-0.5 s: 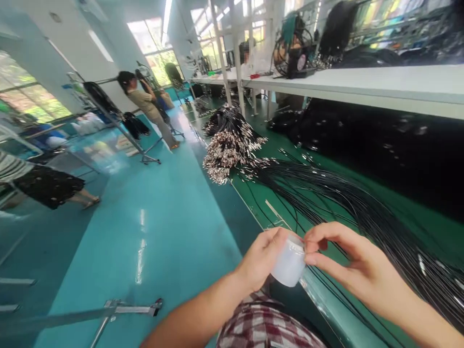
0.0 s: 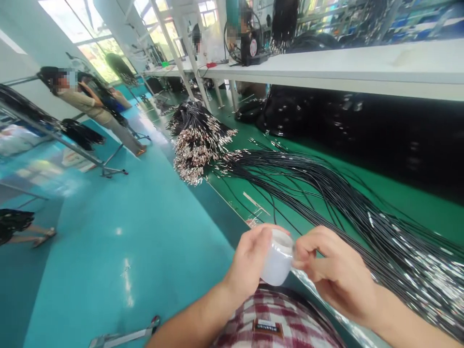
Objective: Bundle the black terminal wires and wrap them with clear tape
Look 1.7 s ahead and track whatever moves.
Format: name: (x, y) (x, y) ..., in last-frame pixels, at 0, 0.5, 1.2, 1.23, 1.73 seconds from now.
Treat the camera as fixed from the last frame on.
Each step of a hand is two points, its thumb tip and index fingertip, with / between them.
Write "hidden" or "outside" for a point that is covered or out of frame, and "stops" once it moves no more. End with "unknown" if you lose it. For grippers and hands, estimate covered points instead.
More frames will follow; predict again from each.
roll of clear tape: (277, 257) (283, 253) (331, 223) (333, 220) (346, 211)
left hand: (268, 227)/(288, 239) (272, 228)/(285, 232) (331, 232)/(331, 204) (329, 226)/(330, 205) (325, 210)/(342, 205)
right hand: (308, 260)/(310, 281) (312, 254)/(309, 266) (318, 231)/(332, 199) (320, 229)/(335, 198) (337, 220)/(354, 194)

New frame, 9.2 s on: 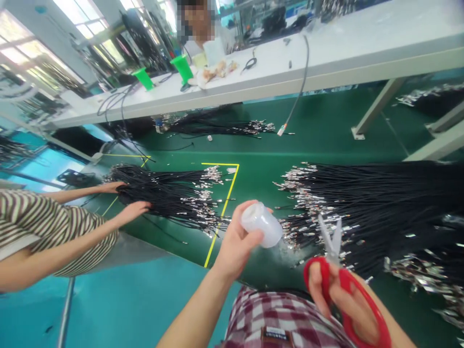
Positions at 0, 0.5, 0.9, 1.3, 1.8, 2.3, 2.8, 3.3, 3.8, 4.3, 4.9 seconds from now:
roll of clear tape: (262, 224) (268, 227) (271, 227) (263, 225) (248, 218) (277, 312) (287, 317) (288, 322) (291, 327) (290, 324) (292, 324)
red-handled scissors: (336, 271) (302, 228) (306, 243) (301, 217) (269, 213) (327, 280) (333, 298) (330, 296) (325, 292) (319, 282) (325, 288)
left hand: (263, 230)/(258, 206) (261, 244)/(252, 215) (256, 231)/(252, 232) (251, 224)/(250, 227) (238, 220)/(239, 222) (277, 293)/(275, 297) (288, 297)/(286, 303) (288, 299)/(288, 306) (291, 304)/(288, 310) (293, 304)/(285, 305) (295, 305)/(286, 303)
right hand: (319, 281)/(305, 281) (267, 242)/(275, 219) (267, 239)/(285, 224) (265, 226)/(276, 208) (251, 222)/(264, 212) (322, 303)/(337, 291) (339, 297)/(349, 298) (334, 295)/(349, 297) (316, 281)/(343, 289) (320, 275)/(332, 276) (326, 311)/(336, 286)

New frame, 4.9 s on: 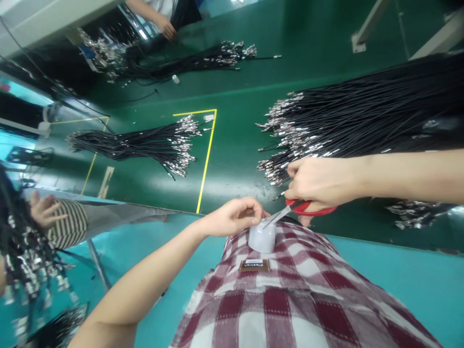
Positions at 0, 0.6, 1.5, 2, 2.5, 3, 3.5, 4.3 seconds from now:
red-handled scissors: (294, 207) (290, 207) (291, 208) (300, 226) (269, 205) (271, 208) (269, 204) (286, 210)
left hand: (265, 222)/(258, 223) (263, 226)/(259, 225) (266, 225)/(259, 226) (262, 217)/(259, 220) (256, 214)/(256, 215) (255, 225)/(255, 229) (253, 218)/(254, 218) (255, 210)/(256, 215)
right hand: (293, 222)/(304, 203) (286, 221)/(300, 203) (291, 226)/(303, 205) (295, 242)/(315, 236) (257, 233)/(259, 210) (262, 239)/(261, 217) (259, 229)/(259, 213) (287, 216)/(297, 208)

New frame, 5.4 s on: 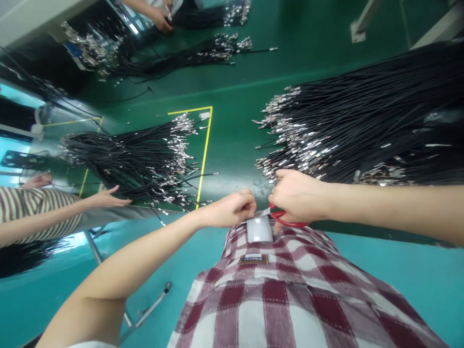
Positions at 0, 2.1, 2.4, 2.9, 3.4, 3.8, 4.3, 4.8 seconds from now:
roll of clear tape: (259, 229) hidden hidden (262, 229) (265, 232) (265, 235) (268, 236) (266, 224)
red-handled scissors: (277, 212) hidden hidden (275, 211) (283, 213) (284, 215) (289, 226) (282, 217)
left hand: (251, 213)/(252, 217) (213, 170)/(230, 174) (235, 211)/(241, 210) (268, 226)/(250, 225) (252, 220)/(246, 234) (249, 225)/(242, 236) (265, 222)/(252, 238) (260, 220)/(248, 238)
right hand: (273, 223)/(287, 207) (244, 142)/(219, 128) (243, 202)/(224, 185) (262, 245)/(262, 219) (264, 243)/(267, 220) (266, 247)/(270, 223) (265, 250)/(274, 227) (258, 240)/(266, 214)

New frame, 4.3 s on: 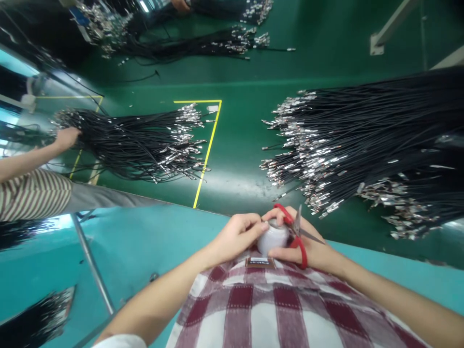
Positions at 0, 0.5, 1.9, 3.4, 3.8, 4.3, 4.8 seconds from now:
roll of clear tape: (273, 239) (272, 227) (303, 229) (283, 193) (288, 187) (281, 196) (294, 216)
red-handled scissors: (296, 231) (288, 221) (310, 197) (324, 188) (325, 180) (313, 192) (306, 195)
left hand: (273, 225)/(256, 239) (269, 222)/(252, 239) (277, 220)/(257, 235) (285, 212)/(275, 172) (283, 212)/(282, 176) (250, 182)/(257, 192) (292, 219)/(264, 232)
right hand: (269, 252)/(279, 230) (263, 242)/(271, 216) (329, 234)/(280, 203) (290, 212)/(290, 184) (298, 191)/(293, 175) (291, 188)/(281, 189) (294, 205)/(285, 214)

